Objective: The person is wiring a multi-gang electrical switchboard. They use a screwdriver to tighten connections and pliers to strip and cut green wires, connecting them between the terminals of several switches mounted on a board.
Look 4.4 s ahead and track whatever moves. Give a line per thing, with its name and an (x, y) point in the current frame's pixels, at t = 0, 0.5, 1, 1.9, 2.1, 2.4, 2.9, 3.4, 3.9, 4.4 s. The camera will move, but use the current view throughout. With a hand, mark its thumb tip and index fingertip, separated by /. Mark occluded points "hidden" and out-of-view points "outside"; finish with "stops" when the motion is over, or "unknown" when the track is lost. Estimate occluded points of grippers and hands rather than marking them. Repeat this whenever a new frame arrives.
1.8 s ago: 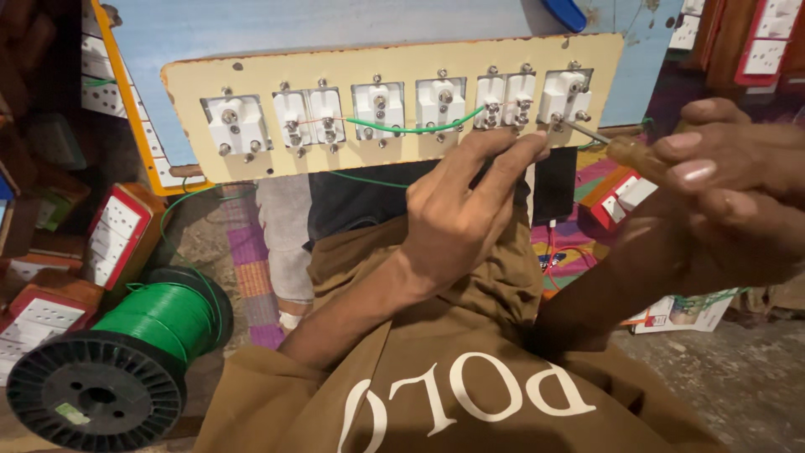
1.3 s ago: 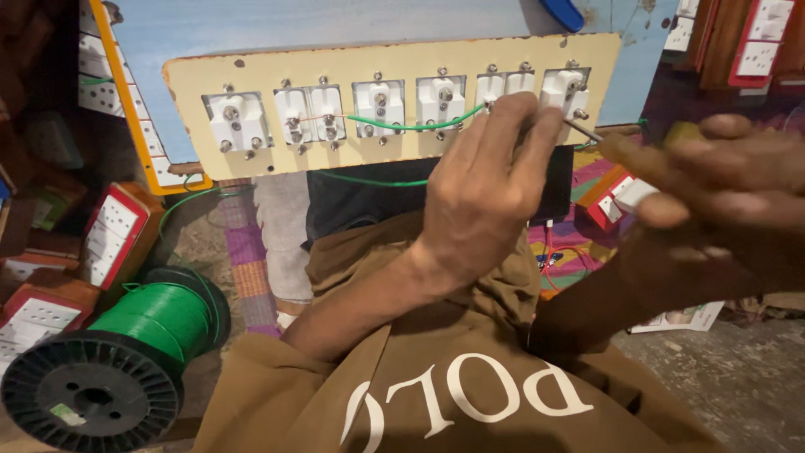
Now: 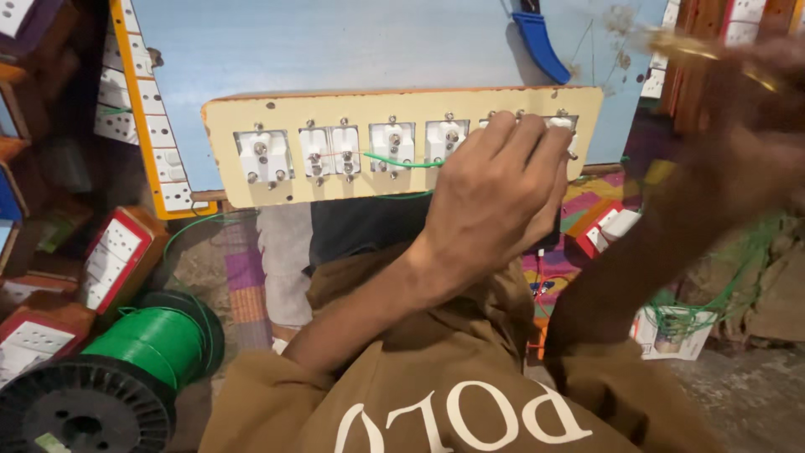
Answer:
amber-handled screwdriver: (692, 50) (442, 79) stops
blue-handled wire cutter pliers: (537, 38) (566, 150) (588, 237) (532, 249) (544, 250) (545, 252) (598, 200) (602, 198) (642, 197) (617, 159)
long green wire: (402, 196) (395, 201) (413, 203) (390, 205) (366, 219) (405, 213) (550, 208) (579, 161) (580, 171) (512, 183)
left hand: (558, 173)/(562, 131) (547, 168)/(564, 133) (529, 180)/(564, 149) (505, 216)/(509, 194) (516, 233)/(524, 205) (538, 258)/(517, 242) (543, 183)/(548, 167) (567, 167)/(565, 150) (612, 181)/(574, 146) (528, 164)/(512, 171)
right hand: (715, 85)/(735, 45) (567, 19)/(606, 5) (616, 250)/(571, 219) (500, 244)/(521, 206) (510, 239)/(547, 209) (521, 247)/(544, 223) (551, 201)/(607, 169) (576, 193)/(612, 167) (611, 211)/(614, 170) unknown

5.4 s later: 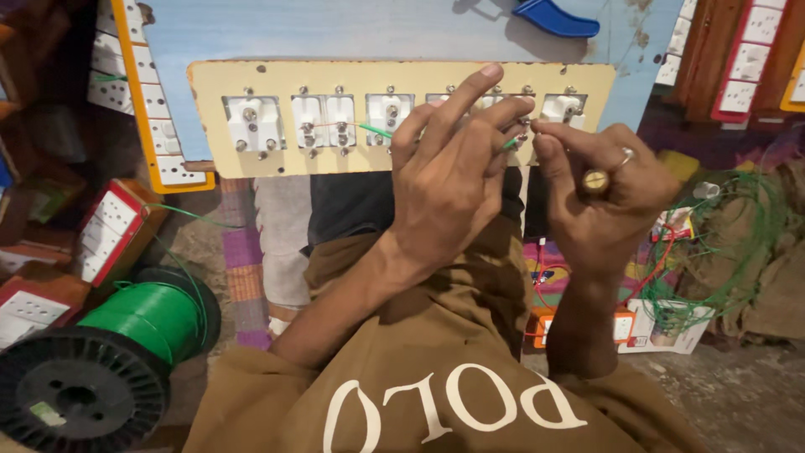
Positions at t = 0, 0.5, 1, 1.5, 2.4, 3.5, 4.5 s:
amber-handled screwdriver: (595, 181) (568, 200) (578, 193) (632, 162) (597, 176) (615, 183) (615, 173)
long green wire: (509, 143) (507, 141) (513, 142) (509, 150) (513, 149) (516, 143) (476, 157)
left hand: (495, 131)/(512, 118) (503, 133)/(510, 115) (499, 150)/(510, 123) (532, 141)/(502, 145) (513, 136)/(509, 132) (517, 137)/(517, 126) (499, 136)/(471, 145)
right hand: (544, 136)/(551, 130) (525, 142)/(540, 148) (532, 132)/(556, 123) (659, 150)/(750, 111) (653, 221)/(711, 174) (666, 230)/(702, 178) (662, 187)/(700, 175)

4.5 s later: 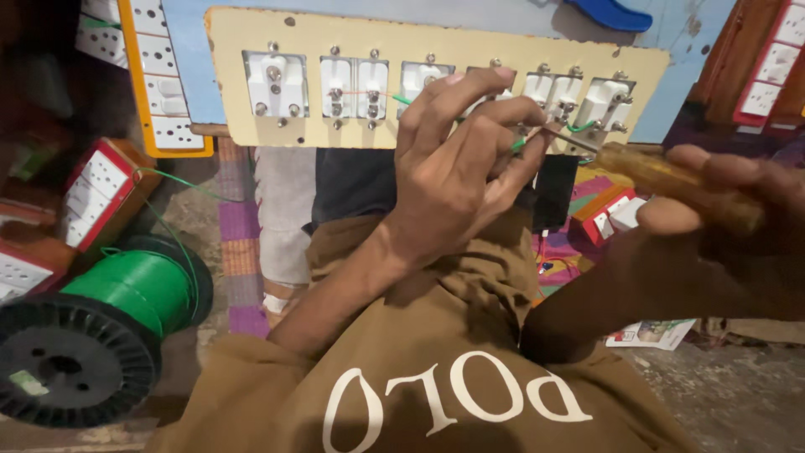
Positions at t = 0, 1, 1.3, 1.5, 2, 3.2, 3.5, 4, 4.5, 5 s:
amber-handled screwdriver: (654, 174) (611, 159) (607, 177) (609, 177) (613, 167) (606, 174) (589, 171) outside stops
blue-handled wire cutter pliers: (609, 13) (609, 13) (609, 13) (609, 13) (609, 13) (609, 13) (609, 13) (547, 90) (501, 147) (466, 191)
long green wire: (517, 146) (489, 153) (371, 173) (362, 192) (371, 180) (178, 191) (181, 192) (164, 199) (331, 182) (153, 215)
left hand: (543, 125)/(515, 133) (488, 166)/(489, 148) (471, 157)/(519, 105) (479, 163)/(514, 113) (484, 150)/(522, 106) (534, 136)/(525, 123) (534, 138)/(519, 121) (537, 131)/(524, 103) (480, 171)/(474, 156) (435, 150)/(428, 133)
right hand: (702, 191)/(742, 182) (607, 208)/(673, 176) (613, 202)/(675, 178) (620, 202)/(678, 186) (630, 205)/(706, 186) (621, 249)/(687, 197) (631, 257)/(685, 201) unknown

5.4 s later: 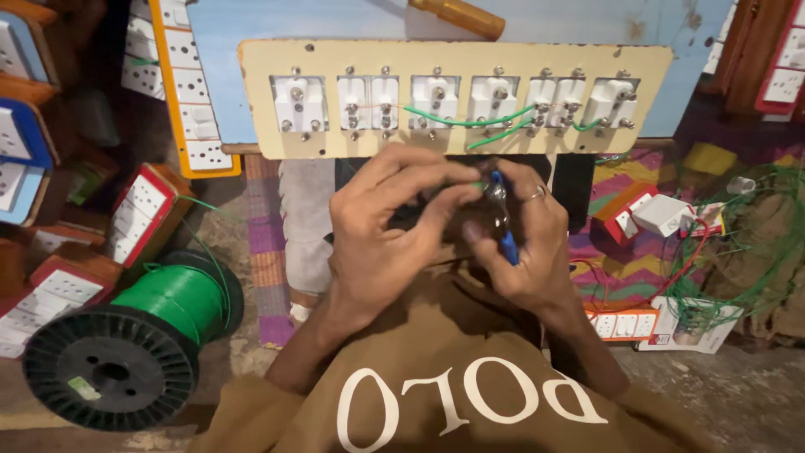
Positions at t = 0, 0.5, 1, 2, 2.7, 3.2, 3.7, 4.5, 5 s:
amber-handled screwdriver: (443, 9) (443, 9) (443, 9) (443, 9) (443, 9) (606, 6) (602, 115) (582, 175) (575, 194)
blue-handled wire cutter pliers: (501, 214) (517, 220) (554, 220) (588, 191) hidden hidden (600, 6) stops
long green wire: (479, 187) (503, 197) (446, 246) (572, 132) (472, 160) (457, 139) (461, 136) (462, 139) (467, 147)
short green wire piece: (499, 136) (499, 136) (499, 136) (562, 144) (517, 137) (517, 137) (517, 137) (517, 137) (519, 130)
left hand: (466, 193)/(461, 169) (516, 218)/(481, 211) (485, 198)/(429, 225) (585, 188)/(543, 146) (485, 144)/(455, 157) (489, 123)/(462, 132) (483, 124)/(444, 147) (484, 128)/(460, 130) (487, 127)/(453, 146)
right hand: (476, 219)/(489, 176) (494, 227)/(510, 207) (519, 234)/(523, 210) (564, 187)/(588, 175) (529, 54)/(543, 10) (639, 38)/(653, 5) (598, 150)/(697, 100) (611, 138)/(660, 112) (508, 130)/(533, 132)

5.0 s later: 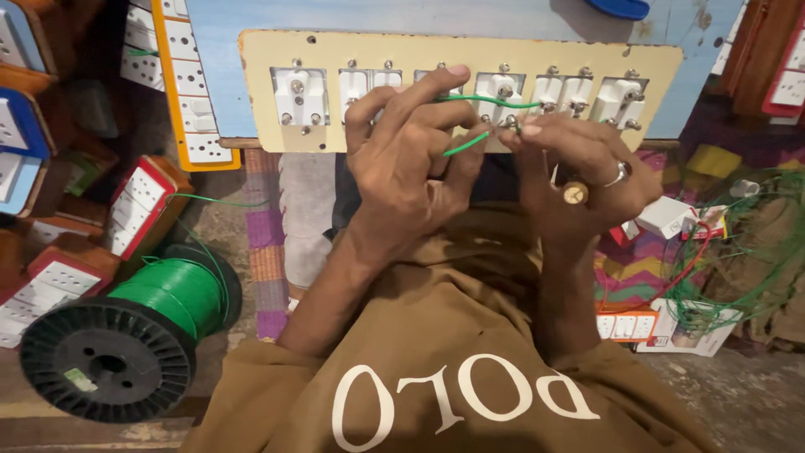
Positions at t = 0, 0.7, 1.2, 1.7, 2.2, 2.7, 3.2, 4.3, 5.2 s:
amber-handled screwdriver: (574, 194) (564, 173) (562, 158) (604, 135) (548, 156) (555, 146) (544, 145) (451, 141) (458, 137)
long green wire: (465, 145) (456, 157) (457, 157) (463, 142) (462, 149) (469, 131) (436, 170) (365, 154) (172, 197)
left hand: (486, 125)/(452, 144) (467, 126)/(438, 153) (462, 120)/(438, 151) (500, 133)/(444, 155) (486, 133)/(438, 159) (448, 130)/(463, 122) (468, 131)/(421, 148) (375, 158)/(361, 145) (396, 146)/(387, 115)
right hand: (508, 128)/(533, 131) (502, 129)/(516, 118) (499, 137)/(517, 107) (607, 134)/(710, 57) (586, 201)/(664, 165) (591, 196)/(649, 162) (614, 179)/(678, 136) (476, 193)/(484, 192) (493, 171)/(487, 178)

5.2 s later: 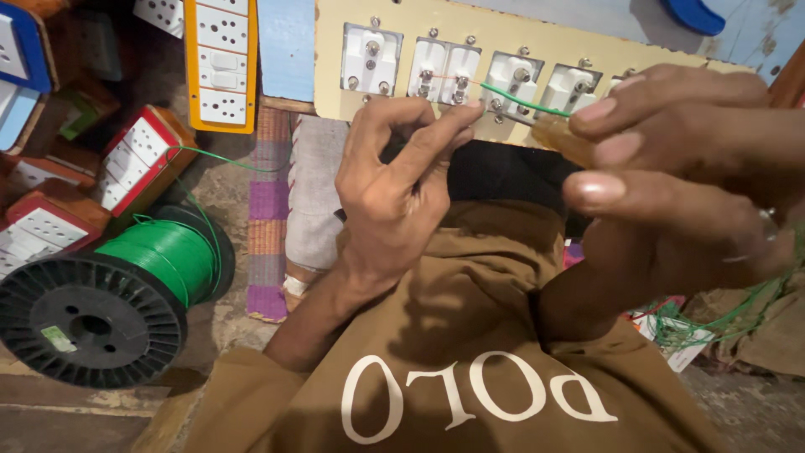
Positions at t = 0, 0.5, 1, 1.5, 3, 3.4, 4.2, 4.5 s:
amber-handled screwdriver: (560, 136) (554, 141) (563, 160) (567, 141) (587, 25) stops
blue-handled wire cutter pliers: (692, 14) (692, 14) (692, 14) (692, 14) hidden hidden (466, 178) (483, 209)
long green wire: (226, 159) (216, 166) (451, 120) (438, 117) (227, 181) (233, 181) (416, 146) (465, 174)
left hand: (460, 136)/(471, 102) (441, 140)/(480, 96) (487, 127)/(502, 95) (482, 118)/(502, 92) (513, 118)/(508, 109) (523, 91)/(515, 85) (442, 142)/(430, 126) (463, 180)/(454, 150)
right hand: (587, 175)/(596, 182) (545, 206)/(565, 201) (547, 242)/(539, 222) (584, 181)/(604, 162) (668, 43)/(701, 5) (756, 2)/outside (441, 193)/(437, 171) (456, 209)/(479, 168)

